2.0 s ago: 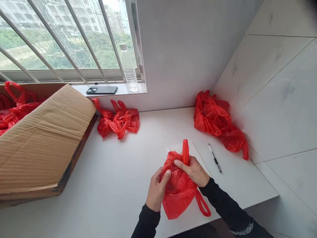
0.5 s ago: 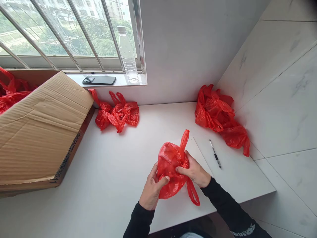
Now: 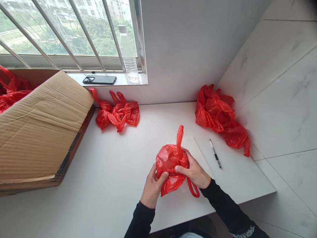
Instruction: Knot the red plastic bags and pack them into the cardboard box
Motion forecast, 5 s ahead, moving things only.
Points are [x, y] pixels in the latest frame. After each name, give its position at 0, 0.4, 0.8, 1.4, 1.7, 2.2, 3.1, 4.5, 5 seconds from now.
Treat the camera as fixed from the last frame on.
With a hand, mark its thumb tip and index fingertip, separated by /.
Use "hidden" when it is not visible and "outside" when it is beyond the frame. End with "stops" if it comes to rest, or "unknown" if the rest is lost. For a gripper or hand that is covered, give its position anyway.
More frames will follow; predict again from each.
knotted red plastic bag: [171, 168] [172, 169] [157, 165] [101, 146] [84, 141] [88, 142] stops
knotted red plastic bag: hidden hidden hidden hidden hidden [205, 110] [173, 170] [174, 185] [177, 181]
left hand: [169, 171]/[167, 160] [170, 177]/[167, 163] [159, 171]/[159, 157] [97, 139]/[93, 134] [104, 143]/[99, 136] [133, 153]/[132, 144] [160, 166]/[162, 158] [166, 171]/[168, 168] [168, 175]/[169, 164]
right hand: [177, 166]/[176, 148] [179, 161]/[177, 148] [164, 183]/[158, 158] [173, 175]/[166, 164] [186, 147]/[182, 142] [195, 119]/[194, 114] [177, 162]/[173, 153] [174, 160]/[170, 162] [179, 156]/[173, 156]

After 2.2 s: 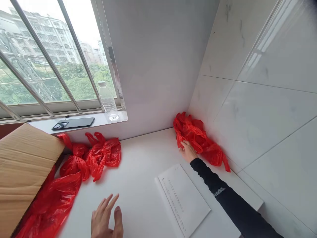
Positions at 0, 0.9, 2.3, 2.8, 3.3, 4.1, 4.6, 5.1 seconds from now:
knotted red plastic bag: [186, 138] [167, 222] outside [173, 236] [170, 228] [164, 228] [166, 224] [166, 221]
left hand: [118, 209]/[117, 196] [152, 219]/[154, 205] [160, 224]/[162, 219] [163, 229]/[163, 212] [163, 226]/[158, 204] [162, 227]/[157, 212] [163, 237]/[156, 210] [162, 233]/[157, 212]
right hand: [180, 148]/[178, 143] [170, 207]/[165, 195] [166, 205]/[163, 209] [170, 198]/[166, 200] [170, 206]/[166, 197] [167, 223]/[163, 200] [167, 209]/[166, 194] [168, 201]/[167, 180]

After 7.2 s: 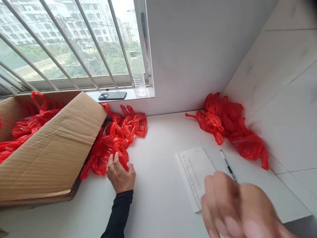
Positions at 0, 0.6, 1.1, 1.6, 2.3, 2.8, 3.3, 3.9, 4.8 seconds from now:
knotted red plastic bag: [207, 122] [207, 122] [203, 118] [201, 121] [195, 123] [169, 170] [174, 181] stops
left hand: [128, 162]/[115, 154] [140, 173]/[127, 163] unknown
right hand: [208, 184]/[196, 192] [193, 129]/[192, 123] [192, 127]/[194, 124] [193, 125]/[194, 121] [193, 127]/[190, 120] [186, 159]/[179, 151] [183, 169]/[178, 166] [181, 169]/[178, 160] [180, 169]/[175, 167]

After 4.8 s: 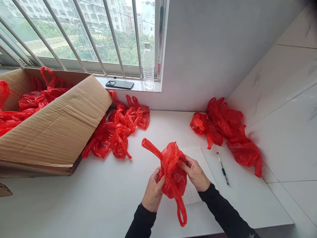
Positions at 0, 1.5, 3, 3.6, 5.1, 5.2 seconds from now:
knotted red plastic bag: [173, 171] [162, 166] [164, 166] [164, 170] [135, 139] [135, 139]
knotted red plastic bag: [199, 123] [199, 123] [199, 123] [199, 123] [191, 123] [180, 130]
left hand: [170, 175]/[169, 165] [163, 171]/[161, 162] [168, 175]/[165, 165] [158, 167]/[163, 164] [157, 157]/[160, 153] [160, 155]/[166, 155]
right hand: [179, 160]/[174, 159] [172, 175]/[170, 168] [173, 171]/[171, 166] [170, 179]/[166, 175] [191, 129]/[190, 121] [192, 138]/[188, 128]

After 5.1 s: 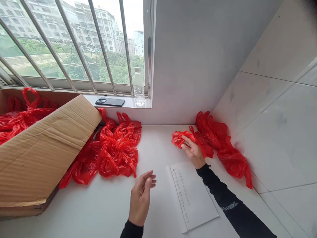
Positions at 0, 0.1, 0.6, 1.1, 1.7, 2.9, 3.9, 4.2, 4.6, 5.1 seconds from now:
knotted red plastic bag: [183, 139] [172, 148] [164, 195] [170, 195] [165, 202] [170, 207] [165, 201] [163, 199] [164, 198] [169, 198]
left hand: [151, 179]/[153, 173] [154, 177]/[160, 176] [156, 187]/[156, 181] [161, 192]/[156, 182] [158, 192]/[163, 187] [168, 199]/[167, 199] [164, 202]/[164, 189] [163, 203]/[162, 189] [168, 207]/[164, 188] [160, 203]/[159, 183]
right hand: [183, 145]/[181, 137] [184, 155]/[180, 145] [191, 171]/[181, 171] [174, 186]/[172, 183] [173, 187]/[172, 172] [173, 189]/[172, 180] [173, 192]/[171, 180] [171, 200]/[170, 177] [173, 192]/[172, 177] [175, 185]/[174, 177]

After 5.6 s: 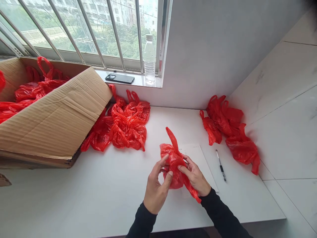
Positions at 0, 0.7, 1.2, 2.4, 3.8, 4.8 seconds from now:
knotted red plastic bag: [174, 166] [174, 166] [177, 164] [165, 161] [96, 145] [96, 145]
knotted red plastic bag: [212, 130] [212, 130] [212, 130] [212, 130] [212, 130] [201, 133]
left hand: [170, 170]/[166, 155] [169, 171]/[167, 162] [174, 172]/[169, 158] [165, 166]/[166, 157] [128, 154]/[125, 141] [159, 155]/[160, 152]
right hand: [181, 164]/[177, 155] [180, 166]/[176, 158] [182, 163]/[180, 155] [169, 178]/[163, 165] [188, 156]/[183, 153] [208, 129]/[204, 131]

